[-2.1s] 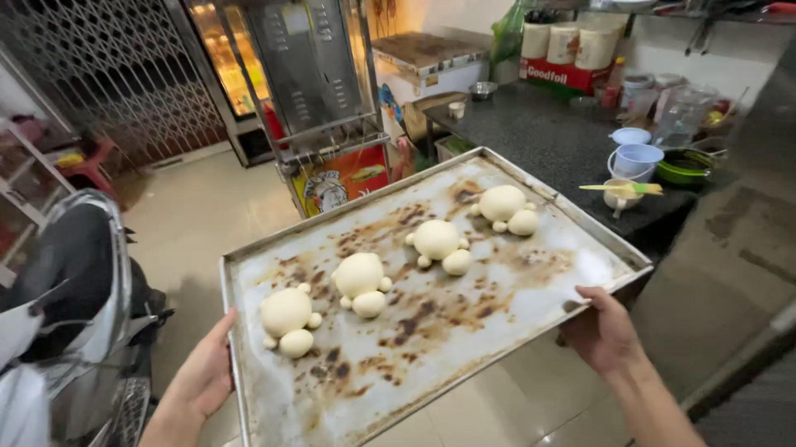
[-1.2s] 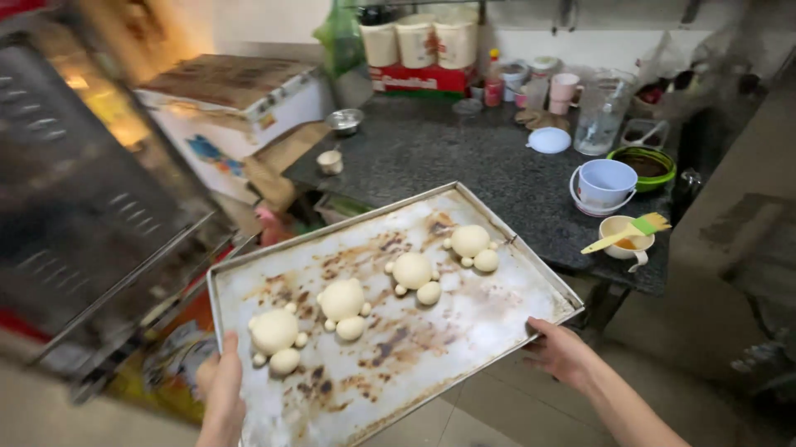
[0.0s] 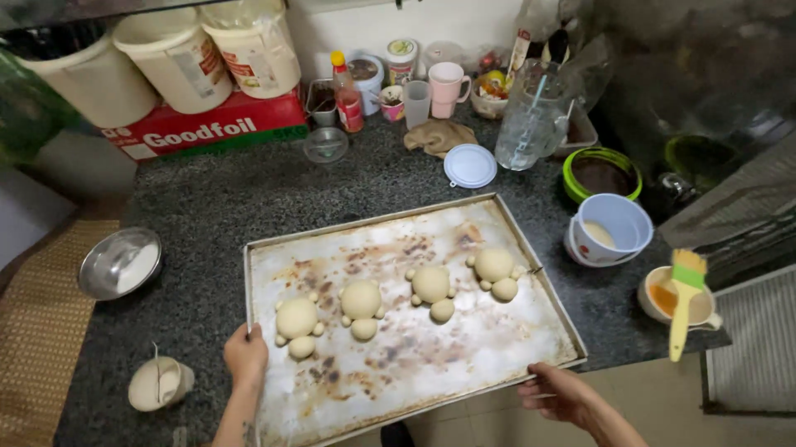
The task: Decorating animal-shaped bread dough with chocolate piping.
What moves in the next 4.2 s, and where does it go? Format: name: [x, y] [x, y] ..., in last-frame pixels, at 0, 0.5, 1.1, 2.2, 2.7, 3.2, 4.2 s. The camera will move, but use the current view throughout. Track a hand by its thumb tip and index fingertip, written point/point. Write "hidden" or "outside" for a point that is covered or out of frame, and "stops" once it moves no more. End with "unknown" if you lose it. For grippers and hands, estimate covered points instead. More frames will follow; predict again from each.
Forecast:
small razor blade: hidden hidden outside hidden [373, 350] [338, 341] hidden
left hand: [255, 327]/[255, 326] [254, 332]/[243, 320] outside [306, 391]/[307, 373] [388, 344]/[388, 343] [358, 331]/[359, 330] [265, 314]/[265, 318]
right hand: [534, 367]/[528, 385] [521, 357]/[531, 397] [400, 308]/[403, 327] [374, 345]/[368, 348] [416, 334]/[420, 347] [388, 326]/[390, 334] [380, 302]/[380, 313]

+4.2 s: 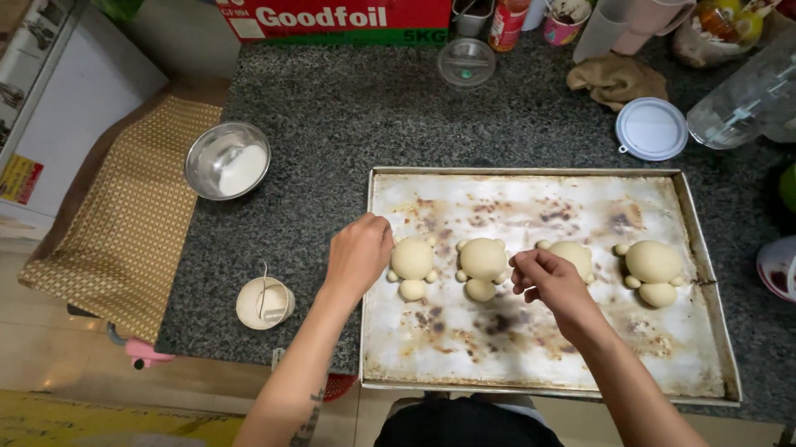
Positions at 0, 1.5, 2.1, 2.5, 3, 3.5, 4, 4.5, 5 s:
left hand: [386, 234]/[384, 237] [425, 229]/[416, 235] [420, 234]/[416, 236] [386, 255]/[383, 256] [387, 260]/[386, 262] [391, 260]/[389, 261] [414, 263]/[411, 265] [418, 265]/[412, 270] [404, 239]/[399, 241]
right hand: [516, 255]/[511, 266] [532, 256]/[525, 268] [534, 257]/[524, 271] [526, 258]/[517, 270] [516, 261]/[509, 274] [518, 261]/[510, 274] [522, 263]/[514, 276] [528, 265]/[518, 276] [535, 263]/[527, 276]

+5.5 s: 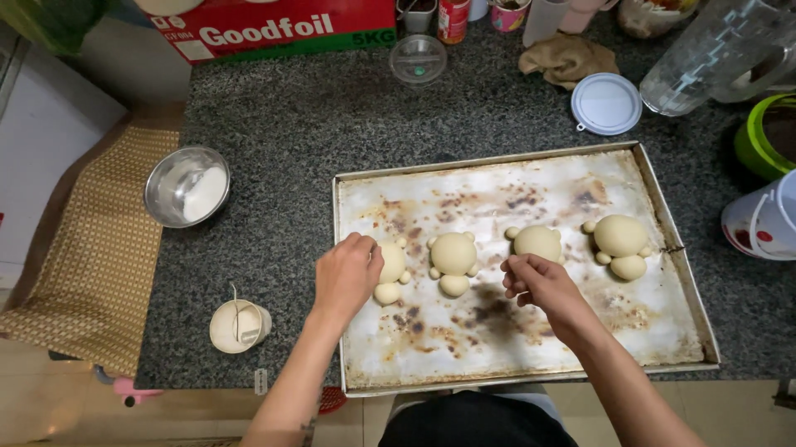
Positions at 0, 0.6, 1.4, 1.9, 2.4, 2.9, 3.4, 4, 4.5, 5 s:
small razor blade: [373, 252] [410, 243] [425, 239] hidden hidden hidden [425, 265] hidden hidden hidden
left hand: [377, 252]/[371, 256] [419, 239]/[413, 242] [431, 238]/[426, 243] [433, 240]/[429, 245] [462, 234]/[454, 238] [458, 238]/[449, 244] [432, 263]/[427, 265] [429, 264]/[425, 266] [459, 271]/[451, 275] [454, 270]/[447, 273]
right hand: [510, 258]/[503, 272] [533, 260]/[524, 272] [546, 261]/[537, 273] [557, 263]/[547, 275] [570, 264]/[559, 275] [572, 267]/[560, 277] [561, 260]/[552, 272] [563, 262]/[554, 273] [572, 262]/[562, 274] [576, 264]/[564, 275]

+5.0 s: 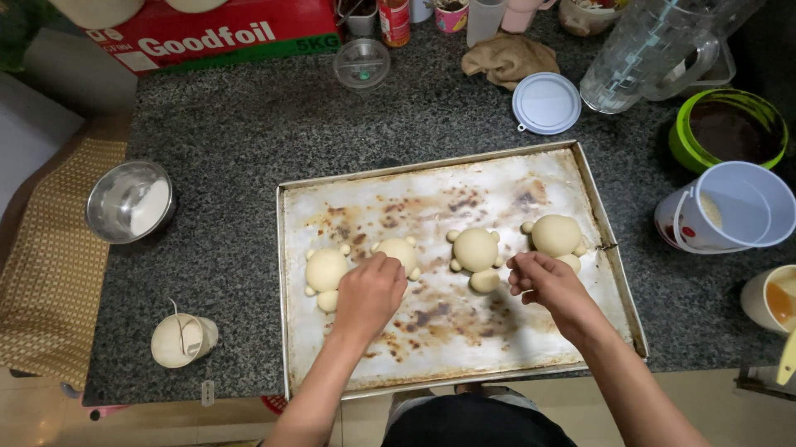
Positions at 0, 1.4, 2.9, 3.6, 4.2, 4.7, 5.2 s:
small razor blade: hidden [450, 234] hidden [462, 249] [462, 269] hidden hidden
left hand: [400, 270]/[394, 273] [458, 231]/[452, 235] [492, 224]/[481, 228] [470, 247]/[463, 249] [467, 263]/[461, 266] [478, 262]/[474, 265] [493, 259]/[485, 266]
right hand: [517, 256]/[508, 267] [548, 254]/[535, 263] [584, 255]/[570, 265] [576, 254]/[563, 264] [567, 259]/[556, 269] [573, 258]/[560, 268] [576, 259]/[563, 269]

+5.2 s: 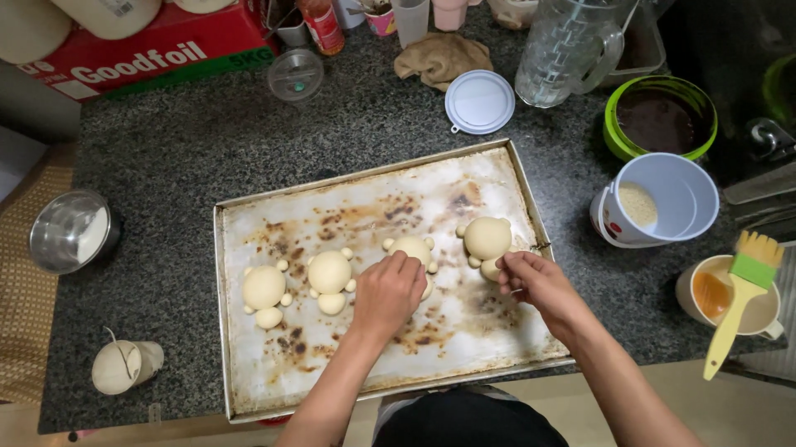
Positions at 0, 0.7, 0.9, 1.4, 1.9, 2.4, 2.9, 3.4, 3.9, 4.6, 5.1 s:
small razor blade: hidden hidden hidden [371, 263] [398, 251] [425, 239] [452, 227] [471, 221] [471, 225] [480, 221] hidden
left hand: [422, 265]/[415, 272] [408, 269]/[403, 264] [418, 274]/[411, 273] [383, 255]/[382, 256] [403, 254]/[400, 255] [412, 255]/[407, 256] [463, 222]/[460, 221] [481, 217]/[476, 218] [481, 219]/[475, 219] [489, 217]/[483, 219] [512, 203]/[505, 207]
right hand: [508, 256]/[498, 266] [502, 261]/[493, 271] [496, 262]/[486, 273] [494, 260]/[485, 271] [516, 249]/[509, 260] [529, 247]/[519, 257] [557, 241]/[547, 251] [575, 243]/[564, 253] [579, 243]/[567, 255] [590, 245]/[577, 256] [595, 247]/[583, 258]

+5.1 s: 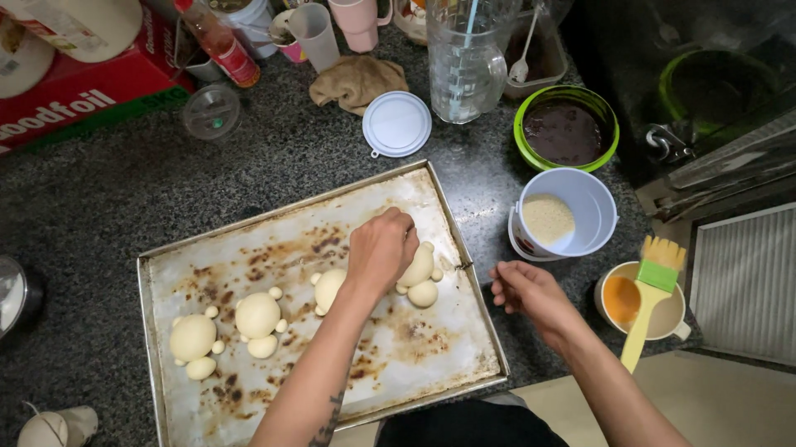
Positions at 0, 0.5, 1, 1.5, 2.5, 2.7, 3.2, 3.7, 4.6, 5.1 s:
left hand: [413, 233]/[408, 236] [419, 240]/[413, 242] [385, 278]/[383, 276] [384, 284]/[383, 286] [411, 280]/[408, 284] [412, 279]/[408, 285] [413, 275]/[407, 284] [415, 278]/[411, 280] [391, 260]/[387, 260] [394, 260]/[390, 263]
right hand: [501, 265]/[492, 277] [505, 264]/[495, 275] [486, 268]/[478, 278] [480, 272]/[472, 282] [487, 271]/[479, 283] stops

